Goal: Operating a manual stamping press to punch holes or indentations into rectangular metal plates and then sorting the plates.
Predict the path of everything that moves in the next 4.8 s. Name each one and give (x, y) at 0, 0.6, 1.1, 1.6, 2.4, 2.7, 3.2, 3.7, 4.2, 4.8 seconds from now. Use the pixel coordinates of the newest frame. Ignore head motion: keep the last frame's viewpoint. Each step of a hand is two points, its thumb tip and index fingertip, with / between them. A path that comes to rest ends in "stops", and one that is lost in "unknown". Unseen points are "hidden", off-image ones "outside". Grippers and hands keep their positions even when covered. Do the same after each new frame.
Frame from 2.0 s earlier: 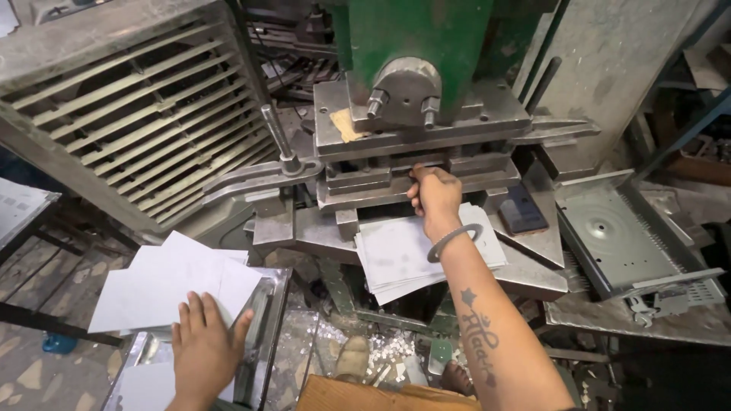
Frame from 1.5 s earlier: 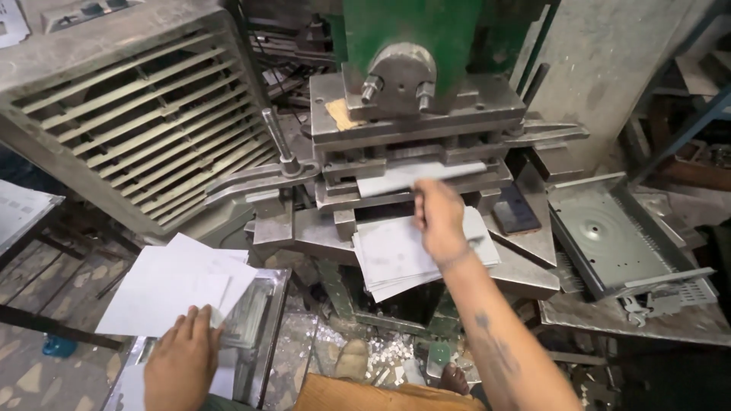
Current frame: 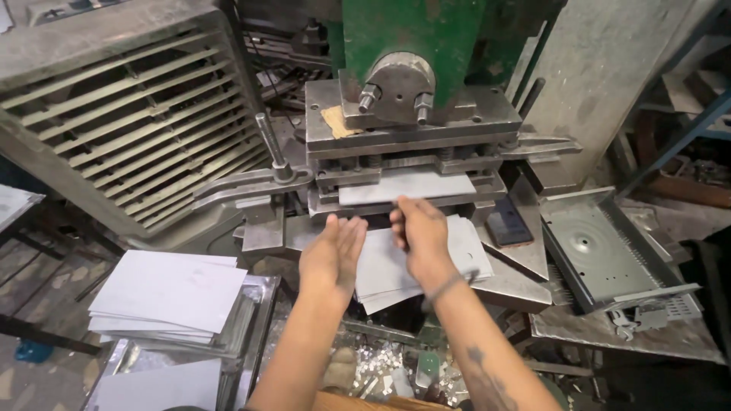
rectangular metal plate: (407, 186) (413, 171) (412, 175) (410, 176) (405, 251) stops
rectangular metal plate: (169, 290) (169, 290) (169, 290) (171, 287) (369, 233) (402, 197) (427, 177) (412, 170) stops
left hand: (332, 222)/(342, 215) (252, 283)/(249, 277) (236, 315)/(208, 294) (231, 316)/(207, 295) (295, 239)/(307, 239) (332, 202)/(349, 200) (267, 303)/(280, 295) (280, 362)/(286, 357) (287, 361)/(294, 356) (288, 361)/(294, 356)
right hand: (403, 198)/(397, 205) (409, 176)/(405, 183) (410, 178)/(402, 180) (409, 183)/(408, 186) (391, 286)/(383, 279) (390, 214)/(383, 218) (405, 184)/(402, 186) (395, 177)/(397, 179) (415, 174)/(407, 181) (407, 188)/(403, 191)

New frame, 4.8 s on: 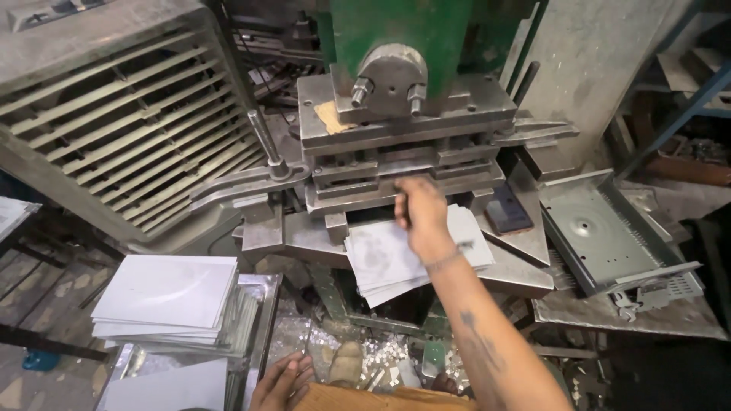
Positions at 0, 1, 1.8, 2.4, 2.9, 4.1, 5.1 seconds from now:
rectangular metal plate: (407, 168) (411, 255) (410, 252) (410, 252) (410, 252) (410, 252) hidden
rectangular metal plate: (166, 290) (161, 296) (212, 251) (401, 183) (410, 165) (412, 168) (419, 245)
rectangular metal plate: hidden hidden (162, 309) (162, 309) (162, 309) (177, 299) (162, 260)
left hand: (291, 361)/(297, 356) (226, 300)/(230, 293) (132, 268)/(149, 260) (333, 207)/(350, 205) (234, 280)/(245, 274) (244, 320)/(216, 303) (71, 292)/(77, 286)
right hand: (404, 182)/(400, 186) (414, 281)/(408, 294) (390, 301)/(382, 311) (402, 191)/(400, 196) (409, 168)/(406, 175) (412, 167)/(410, 168) (416, 272)/(409, 288)

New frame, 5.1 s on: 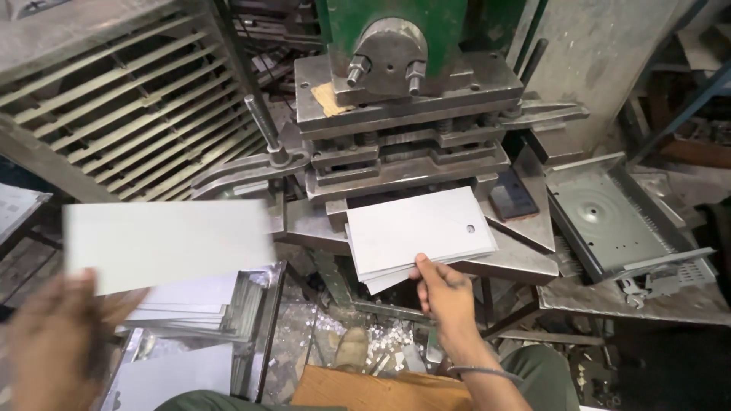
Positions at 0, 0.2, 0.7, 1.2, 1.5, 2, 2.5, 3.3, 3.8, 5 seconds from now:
rectangular metal plate: (169, 244) (343, 217) (421, 155) (418, 152) (417, 152) (415, 154) (423, 218) (411, 237) stops
rectangular metal plate: (188, 292) (188, 292) (188, 292) (188, 292) (188, 292) (171, 283) (173, 274) (400, 166) (413, 156) (414, 149)
left hand: (85, 275)/(91, 270) (270, 239)/(284, 236) (324, 228)/(339, 225) (212, 255)/(214, 252) (259, 307)/(223, 281) (250, 314)/(231, 290) (180, 300)/(166, 286) (328, 210)/(340, 204) (263, 281)/(273, 273) (234, 292)/(205, 275)
right hand: (422, 261)/(415, 277) (414, 261)/(406, 268) (400, 164)/(399, 167) (420, 155)/(412, 165) (421, 155)/(412, 165) (422, 154)/(413, 162) (431, 244)/(425, 254) (396, 172)/(393, 179) (398, 163)/(392, 169) (417, 149)/(408, 160)

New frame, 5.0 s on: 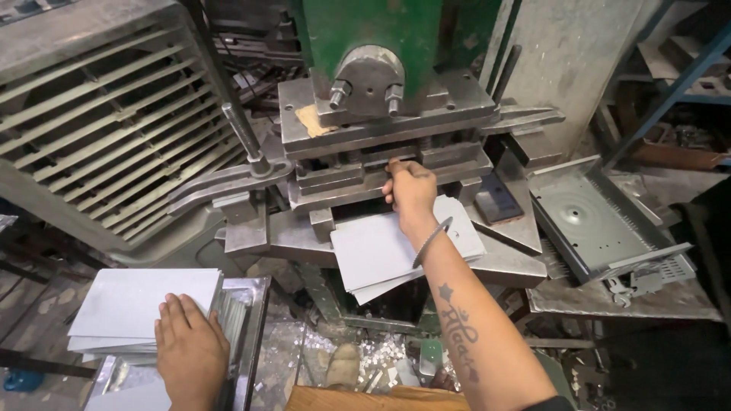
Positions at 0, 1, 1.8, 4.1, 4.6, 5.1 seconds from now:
rectangular metal plate: (391, 158) (390, 165) (395, 251) stops
left hand: (211, 313)/(180, 296) (215, 313)/(183, 296) (413, 305)/(392, 217) (344, 329)/(326, 307) (334, 353)/(321, 331) (221, 335)/(183, 314)

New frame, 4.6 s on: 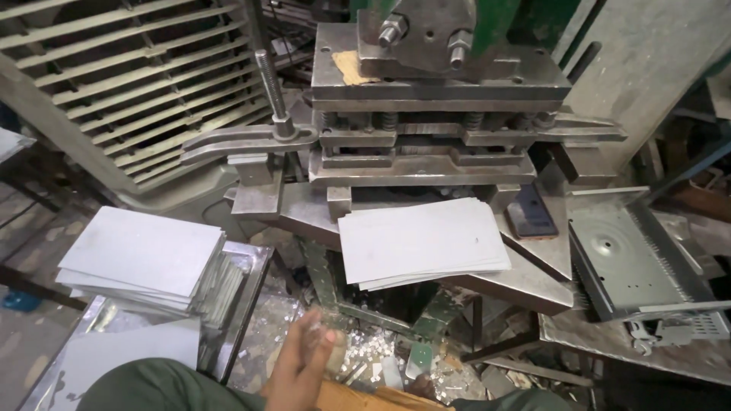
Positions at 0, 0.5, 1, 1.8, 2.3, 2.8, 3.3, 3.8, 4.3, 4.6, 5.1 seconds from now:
rectangular metal plate: (142, 251) (142, 251) (128, 258) (345, 208) (399, 151) (413, 144) (418, 147) (426, 162) (410, 242) (400, 243) (400, 243)
rectangular metal plate: hidden hidden hidden (138, 250) (138, 250) (138, 250) (138, 250) (138, 250) (126, 261) (64, 211) (142, 251)
left hand: (325, 337)/(314, 312) (213, 297)/(178, 269) (201, 273)/(155, 246) (253, 208)/(277, 202) (314, 200)/(340, 203) (181, 268)/(198, 265) (209, 293)/(179, 266) (198, 257)/(163, 241) (175, 303)/(167, 262) outside (230, 276)/(199, 248)
right hand: (631, 400)/(603, 399) (554, 337)/(520, 348) (459, 312)/(420, 333) (385, 283)/(372, 273) (403, 157)/(396, 162) (412, 152)/(409, 154) (420, 149)/(411, 158) (425, 173)/(422, 178) (431, 274)/(423, 285) (437, 290)/(431, 306) (418, 307)/(412, 323)

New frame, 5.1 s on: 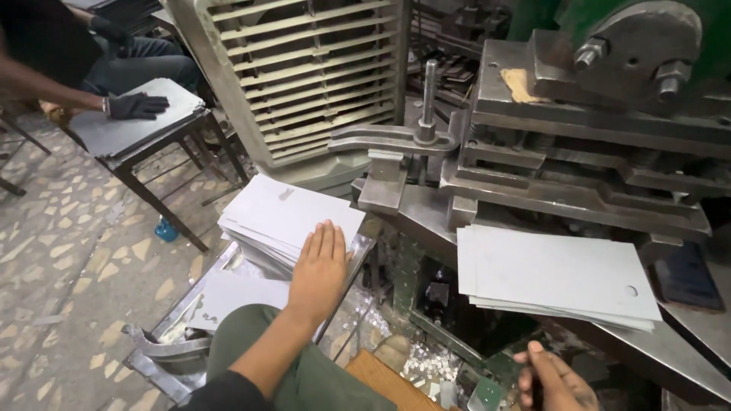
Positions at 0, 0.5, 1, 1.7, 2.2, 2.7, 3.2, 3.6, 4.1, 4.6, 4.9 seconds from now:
rectangular metal plate: (291, 217) (394, 203) (579, 196) (573, 197) (581, 182) (579, 178) (576, 175) (576, 179) (579, 214) (558, 279) (558, 274)
stained rectangular metal plate: hidden hidden (293, 211) (293, 211) (293, 211) (293, 211) (293, 211) (296, 228) (286, 174) (286, 237) (284, 232)
left hand: (351, 258)/(330, 225) (302, 179)/(328, 186) (471, 178)/(490, 182) (381, 265)/(392, 267) (369, 277)/(379, 279) (372, 283)/(382, 285) (346, 223)/(356, 229) (349, 281)/(326, 227) (287, 209)/(288, 187) (322, 290)/(319, 262) (316, 292)/(315, 256)
right hand: (529, 345)/(517, 360) (517, 336)/(498, 340) (554, 201)/(538, 207) (577, 210)/(567, 216) (562, 186)/(546, 187) (563, 180)/(556, 183) (577, 183)/(569, 186) (576, 185)/(571, 188) (582, 245)/(581, 254) (565, 313)/(551, 328) (557, 321)/(543, 336)

